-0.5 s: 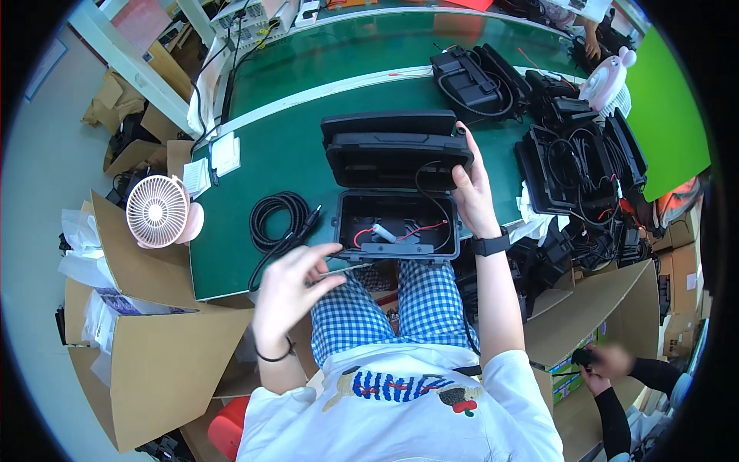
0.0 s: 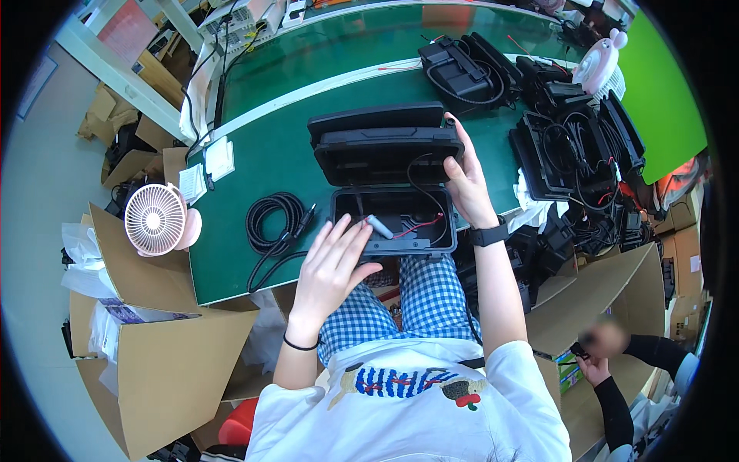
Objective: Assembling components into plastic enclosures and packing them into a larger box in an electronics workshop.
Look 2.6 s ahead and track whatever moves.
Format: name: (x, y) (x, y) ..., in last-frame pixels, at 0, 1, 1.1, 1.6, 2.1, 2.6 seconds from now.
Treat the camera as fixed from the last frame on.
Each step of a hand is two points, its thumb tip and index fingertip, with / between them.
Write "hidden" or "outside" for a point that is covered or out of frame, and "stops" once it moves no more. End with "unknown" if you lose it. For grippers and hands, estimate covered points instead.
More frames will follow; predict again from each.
black plastic enclosure with hinged lid: (389, 185) (382, 185) (379, 183) (372, 176) (372, 178) (369, 191)
left hand: (374, 265)/(367, 226) (378, 261)/(357, 249) (380, 259)/(355, 246) (377, 237)/(356, 216) (396, 232)/(370, 188) (381, 255)/(390, 252)
right hand: (445, 156)/(452, 116) (444, 138)/(439, 107) (438, 127)/(434, 108) (428, 125)/(423, 105) (426, 138)/(419, 111) (424, 158)/(415, 126)

